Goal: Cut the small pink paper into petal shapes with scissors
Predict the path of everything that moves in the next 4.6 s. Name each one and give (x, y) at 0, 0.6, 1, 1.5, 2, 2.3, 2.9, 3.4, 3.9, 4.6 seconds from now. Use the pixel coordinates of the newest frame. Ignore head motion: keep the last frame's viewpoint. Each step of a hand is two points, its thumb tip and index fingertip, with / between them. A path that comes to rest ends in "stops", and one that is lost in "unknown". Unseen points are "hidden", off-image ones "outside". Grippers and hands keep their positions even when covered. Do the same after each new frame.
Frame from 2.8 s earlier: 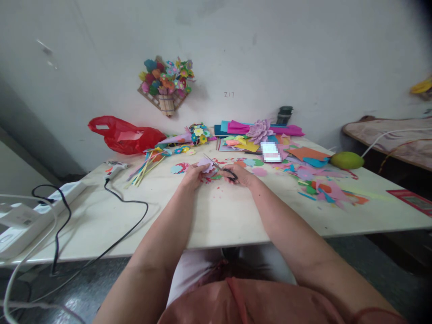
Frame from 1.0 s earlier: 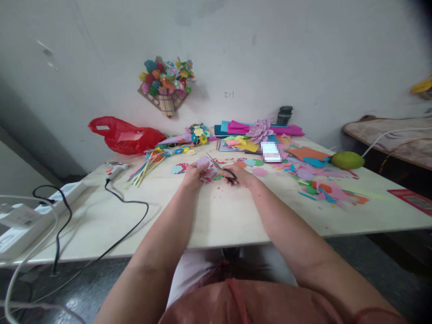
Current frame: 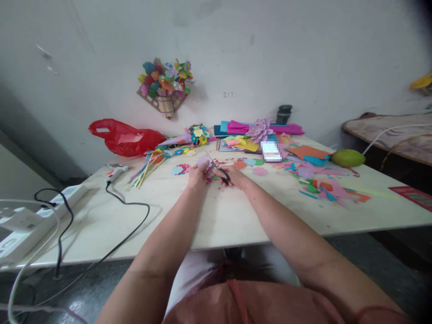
right hand: (210, 171)/(218, 176) (211, 170)/(218, 176) (210, 171)/(218, 176) (217, 169)/(222, 173) (218, 175)/(225, 176) stops

